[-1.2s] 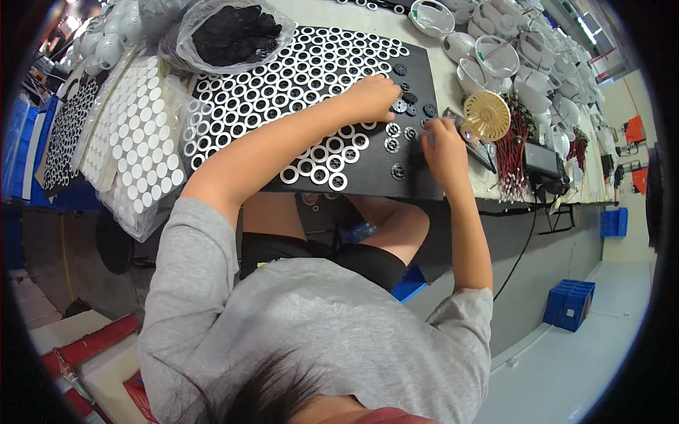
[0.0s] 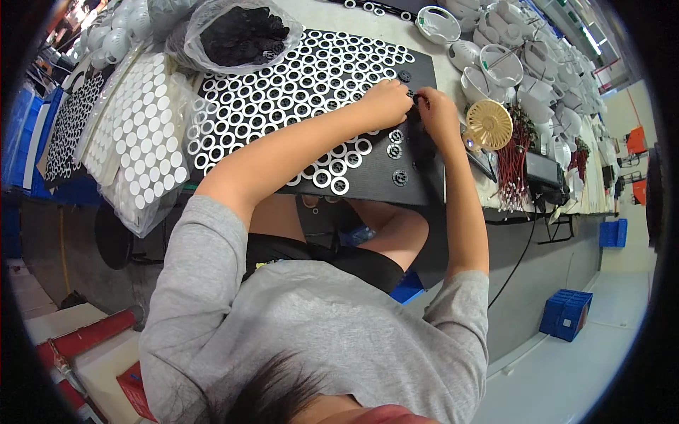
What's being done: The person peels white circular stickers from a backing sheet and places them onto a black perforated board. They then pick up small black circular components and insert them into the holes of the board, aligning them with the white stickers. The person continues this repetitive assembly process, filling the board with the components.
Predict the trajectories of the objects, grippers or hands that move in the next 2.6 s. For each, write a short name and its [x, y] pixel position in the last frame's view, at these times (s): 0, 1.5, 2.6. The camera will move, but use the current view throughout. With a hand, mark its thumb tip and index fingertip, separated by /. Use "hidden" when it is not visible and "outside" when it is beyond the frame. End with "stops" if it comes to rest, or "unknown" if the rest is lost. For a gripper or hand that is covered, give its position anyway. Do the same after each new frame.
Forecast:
small black round component: [416, 99] hidden [406, 124]
small black round component: [404, 76] [408, 79] [419, 84]
left hand: [403, 117]/[402, 106] [403, 80]/[404, 74] [403, 82]/[402, 78]
right hand: [421, 100]/[420, 93] [400, 107]/[398, 94] [419, 134]/[418, 131]

